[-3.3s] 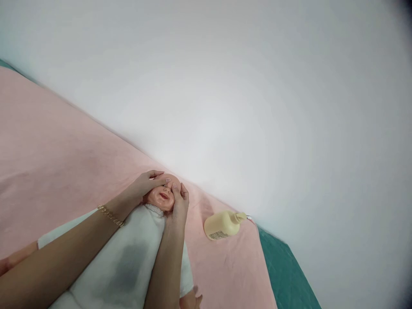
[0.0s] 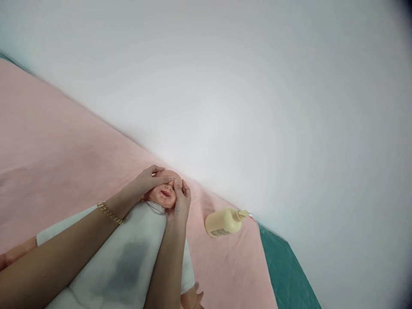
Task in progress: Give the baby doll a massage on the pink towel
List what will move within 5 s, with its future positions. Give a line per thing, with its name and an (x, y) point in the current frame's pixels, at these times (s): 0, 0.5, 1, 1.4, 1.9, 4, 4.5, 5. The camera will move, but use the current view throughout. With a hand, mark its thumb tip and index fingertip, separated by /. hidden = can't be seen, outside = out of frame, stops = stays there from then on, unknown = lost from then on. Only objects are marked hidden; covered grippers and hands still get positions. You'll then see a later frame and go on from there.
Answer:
left hand: (173, 178)/(165, 171) (172, 172)/(166, 170) (172, 171)/(166, 171) (172, 177)/(164, 171) (168, 170)/(166, 170) (160, 199)/(157, 175) (161, 196)/(159, 175) (159, 189)/(162, 173)
right hand: (176, 180)/(182, 181) (180, 182)/(182, 180) (181, 179)/(181, 179) (176, 181)/(182, 181) (181, 185)/(183, 180) (158, 205)/(182, 190) (165, 199)/(183, 187) (176, 198)/(183, 188)

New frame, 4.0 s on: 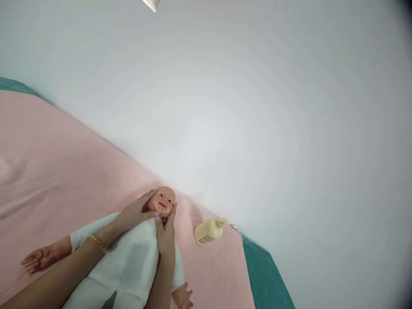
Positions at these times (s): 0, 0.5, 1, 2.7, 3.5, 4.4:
left hand: (159, 210)/(155, 191) (158, 208)/(156, 191) (158, 202)/(160, 189) unknown
right hand: (157, 215)/(175, 203) (162, 211)/(176, 201) (170, 210)/(176, 202) (161, 209)/(175, 201) (161, 210)/(176, 201) (168, 208)/(175, 200)

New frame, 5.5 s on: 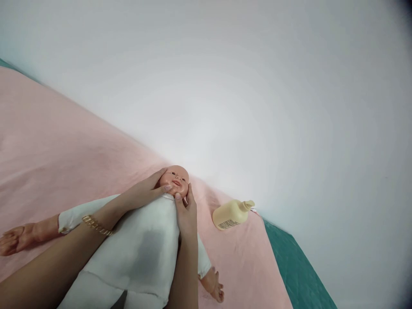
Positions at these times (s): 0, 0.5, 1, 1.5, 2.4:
right hand: (178, 191)/(189, 182) (177, 191)/(189, 183) (185, 190)/(190, 182) (174, 192)/(190, 183) (187, 190)/(190, 183)

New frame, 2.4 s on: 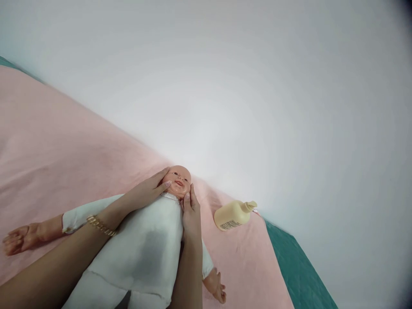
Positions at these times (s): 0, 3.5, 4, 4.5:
left hand: (172, 179)/(172, 167) (161, 247)/(198, 211) (148, 222)/(131, 255) (156, 298)/outside
right hand: (189, 190)/(192, 183) (170, 242)/(164, 199) (126, 286)/(114, 257) (170, 226)/(178, 206)

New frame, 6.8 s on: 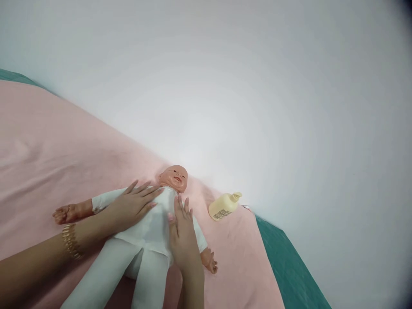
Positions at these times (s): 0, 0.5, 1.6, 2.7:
left hand: (154, 203)/(163, 190) (145, 195)/(152, 187) (162, 236)/(173, 223) (146, 195)/(152, 187)
right hand: (169, 212)/(176, 197) (140, 237)/(144, 212) (179, 214)/(184, 204) (145, 228)/(151, 207)

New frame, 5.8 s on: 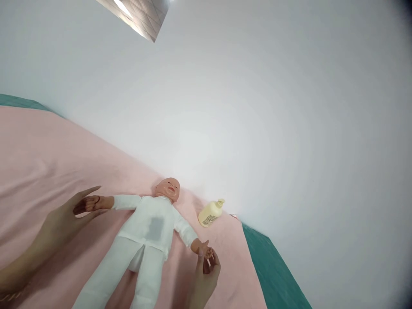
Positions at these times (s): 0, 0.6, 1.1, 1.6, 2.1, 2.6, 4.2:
left hand: (100, 206)/(100, 187) (141, 232)/(152, 230) (142, 225)/(147, 219) unknown

